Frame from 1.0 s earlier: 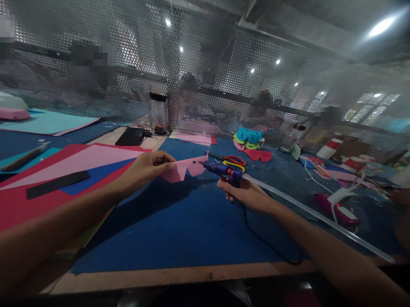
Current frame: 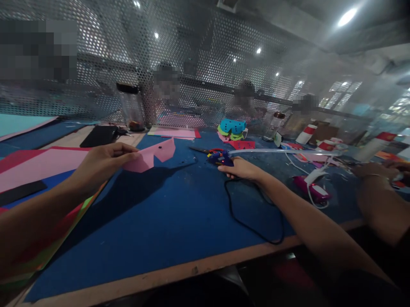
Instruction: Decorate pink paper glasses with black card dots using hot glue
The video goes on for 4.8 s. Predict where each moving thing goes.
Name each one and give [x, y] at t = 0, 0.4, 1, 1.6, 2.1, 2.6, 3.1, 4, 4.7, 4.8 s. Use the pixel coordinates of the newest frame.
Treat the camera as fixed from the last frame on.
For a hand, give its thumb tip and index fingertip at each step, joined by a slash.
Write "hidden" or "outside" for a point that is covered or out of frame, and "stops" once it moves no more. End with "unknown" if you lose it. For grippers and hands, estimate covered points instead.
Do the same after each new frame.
pink paper glasses: [152, 155] [152, 155] [153, 156] [154, 158] [163, 164] [166, 167] stops
blue hot glue gun: [221, 159] [221, 160] [220, 159] [219, 156] [211, 160] [209, 166] [207, 167] [205, 170] stops
left hand: [144, 155]/[141, 156] [143, 154]/[140, 155] [142, 155]/[141, 156] [145, 156]/[143, 156] [153, 162]/[152, 162] stops
right hand: [217, 168]/[222, 171] [217, 169]/[223, 173] [217, 170]/[224, 174] [213, 168]/[220, 172] [204, 177]/[208, 176] [202, 182]/[204, 181] [202, 180]/[206, 181] [203, 183]/[211, 179] stops

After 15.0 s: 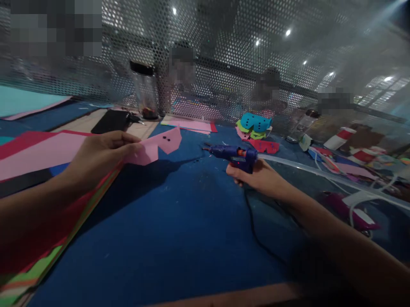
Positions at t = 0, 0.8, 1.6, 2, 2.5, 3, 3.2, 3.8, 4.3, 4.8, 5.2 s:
pink paper glasses: hidden [175, 163] [177, 165] [178, 166] [178, 167] [178, 168] [178, 168] [177, 167] [173, 163] [173, 177] [181, 208]
blue hot glue gun: [236, 156] [225, 184] [223, 192] [223, 193] [221, 192] [220, 190] [220, 191] [222, 190] [229, 176] [241, 164] [243, 164]
small black card dot: hidden [190, 158] [191, 161] [192, 161] [193, 163] [194, 163] [194, 164] [193, 162] [188, 158] [190, 175] [199, 210]
small black card dot: [204, 148] [194, 166] [194, 168] [195, 168] [195, 167] [195, 167] [195, 168] [195, 167] [191, 163] [191, 181] [199, 216]
right hand: [226, 171]/[228, 169] [222, 202]/[228, 193] [236, 201]/[225, 194] [233, 200]/[224, 194] [233, 200]/[223, 194] [232, 198]/[223, 192] [232, 199]/[223, 192] [235, 199]/[225, 191] [225, 189]/[228, 181] [236, 179]/[236, 175] [237, 178]/[238, 174]

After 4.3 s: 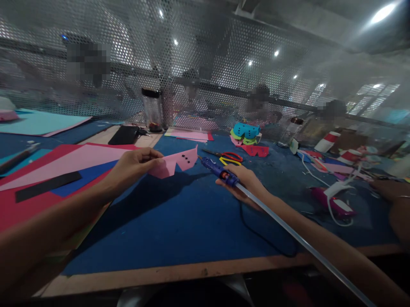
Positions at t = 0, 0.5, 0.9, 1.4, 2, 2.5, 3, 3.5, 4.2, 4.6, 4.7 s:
pink paper glasses: [175, 162] [175, 173] [181, 196] stops
blue hot glue gun: [220, 171] [228, 161] [230, 160] [231, 159] [230, 163] [231, 166] [231, 168] [233, 168] [233, 172] [228, 171] [227, 171]
small black card dot: [186, 158] [188, 171] [195, 198] stops
small black card dot: [189, 162] [189, 176] [195, 203] stops
left hand: [166, 161]/[164, 160] [166, 168]/[165, 167] [172, 189]/[172, 188] [180, 164]/[183, 166] [189, 162]/[195, 165] [194, 162]/[195, 165] [193, 161]/[192, 163] [192, 160]/[194, 162] [192, 161]/[191, 164] [190, 165]/[190, 165] [190, 165]/[190, 165]
right hand: [216, 182]/[220, 176] [224, 172]/[226, 170] [225, 171]/[227, 169] [227, 168]/[228, 168] [225, 169]/[228, 170] [226, 171]/[227, 170] [225, 172]/[227, 173] [226, 172]/[228, 175] [224, 177]/[227, 175] stops

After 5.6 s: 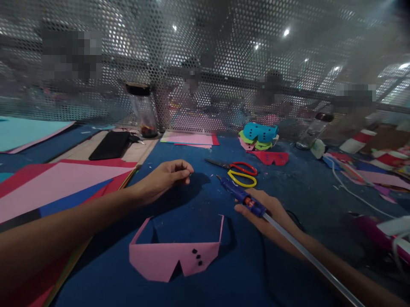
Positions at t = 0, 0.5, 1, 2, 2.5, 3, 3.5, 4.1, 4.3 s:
blue hot glue gun: [243, 196] [243, 197] [242, 197] [243, 197] [243, 196] [243, 197] [243, 197] [251, 186] [260, 176]
small black card dot: [191, 174] [192, 176] [193, 178] [194, 179] [194, 178] [190, 181] [194, 180] [198, 180] [198, 179]
left hand: [193, 173]/[192, 173] [195, 176]/[195, 172] [196, 178]/[195, 175] [196, 179]/[193, 176] [196, 178]/[196, 174] [194, 176]/[190, 176] [196, 177]/[194, 175] stops
right hand: [238, 205]/[238, 200] [238, 205]/[237, 201] [237, 206]/[237, 202] [238, 206]/[238, 202] [237, 206]/[238, 202] [237, 206]/[237, 202] [238, 206]/[237, 201] [247, 193]/[248, 188] [261, 184]/[261, 176]

